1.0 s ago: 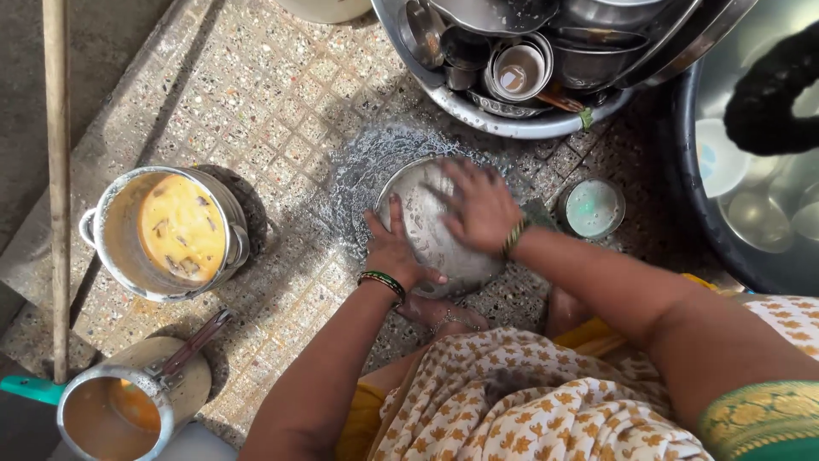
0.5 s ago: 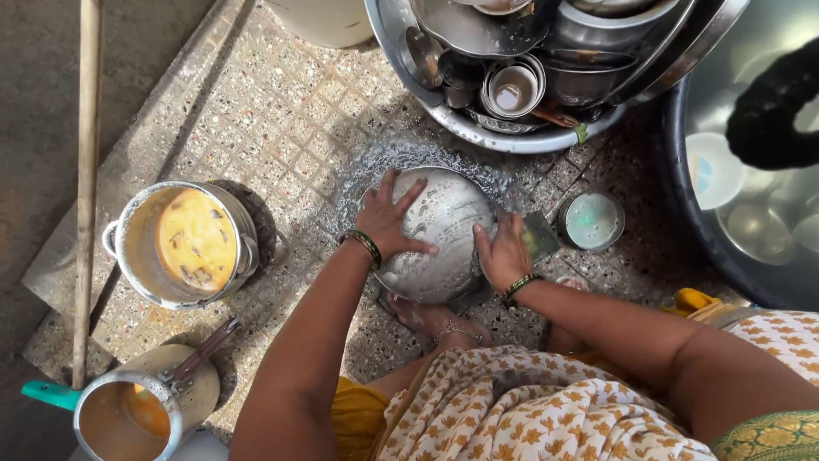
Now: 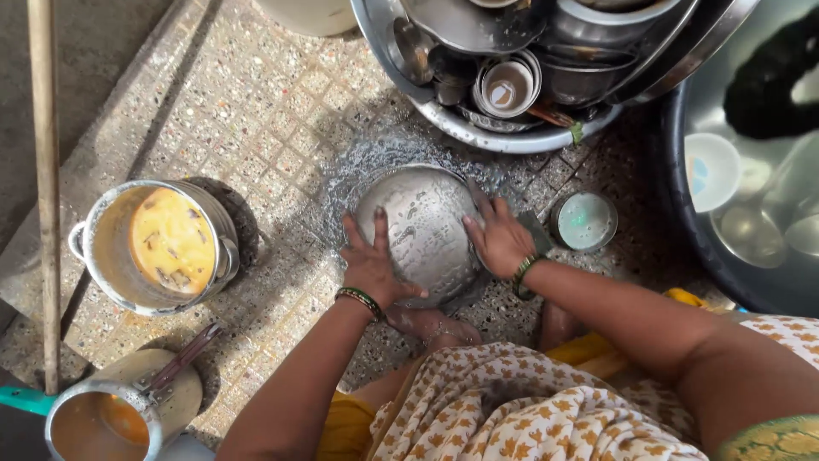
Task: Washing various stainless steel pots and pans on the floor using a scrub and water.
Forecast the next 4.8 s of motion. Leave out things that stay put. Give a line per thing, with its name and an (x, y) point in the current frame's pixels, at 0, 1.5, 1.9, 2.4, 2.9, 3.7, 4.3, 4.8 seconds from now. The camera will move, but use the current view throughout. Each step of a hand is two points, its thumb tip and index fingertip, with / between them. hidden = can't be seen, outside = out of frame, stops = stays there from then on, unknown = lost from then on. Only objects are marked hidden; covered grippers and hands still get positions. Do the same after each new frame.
large stainless steel pot: (417, 234) (421, 237) (423, 236) (419, 236) (434, 252) (516, 308) (472, 246) (477, 248)
small grey scrubber: (477, 196) (489, 203) (463, 182) (424, 194) (452, 186) (531, 205) (512, 172) (575, 156)
left hand: (423, 300)/(373, 208) (430, 299)/(380, 204) (428, 300)/(379, 204) (427, 299)/(379, 203) (371, 212)/(344, 196) (519, 217)/(488, 242) (374, 179)/(377, 212) (380, 179)/(389, 218)
right hand: (460, 212)/(467, 178) (474, 207)/(487, 185) (450, 194)/(461, 167) (410, 222)/(417, 172) (434, 194)/(444, 180) (508, 230)/(526, 207) (475, 207)/(499, 180) (538, 175)/(543, 168)

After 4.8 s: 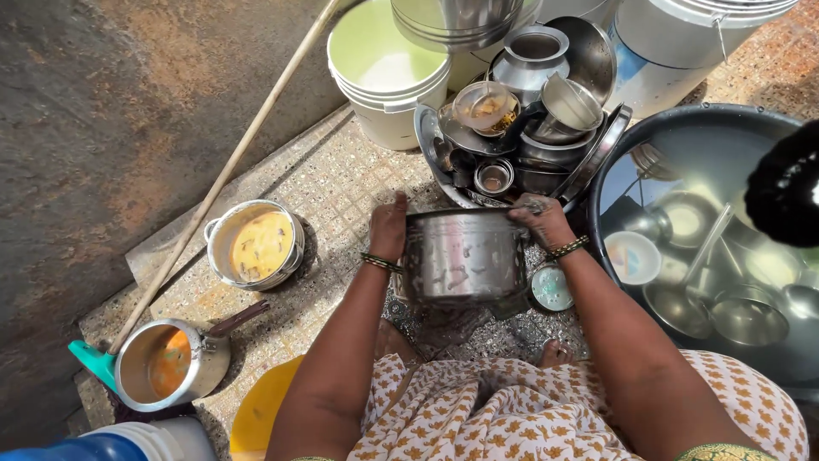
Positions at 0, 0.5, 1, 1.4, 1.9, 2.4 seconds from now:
large stainless steel pot: (465, 259) (463, 265) (454, 270) (445, 265) (353, 203) (327, 178)
small grey scrubber: (534, 205) (524, 209) (500, 202) hidden hidden hidden
left hand: (409, 194)/(409, 230) (405, 199)/(406, 234) (441, 209)/(422, 230) (398, 207)/(392, 225) (382, 222)/(383, 221) (368, 225)/(344, 195)
right hand: (508, 212)/(515, 214) (503, 210)/(509, 214) (472, 211)/(478, 211) (497, 238)/(490, 237) (490, 328)/(508, 318) (506, 322)/(514, 304)

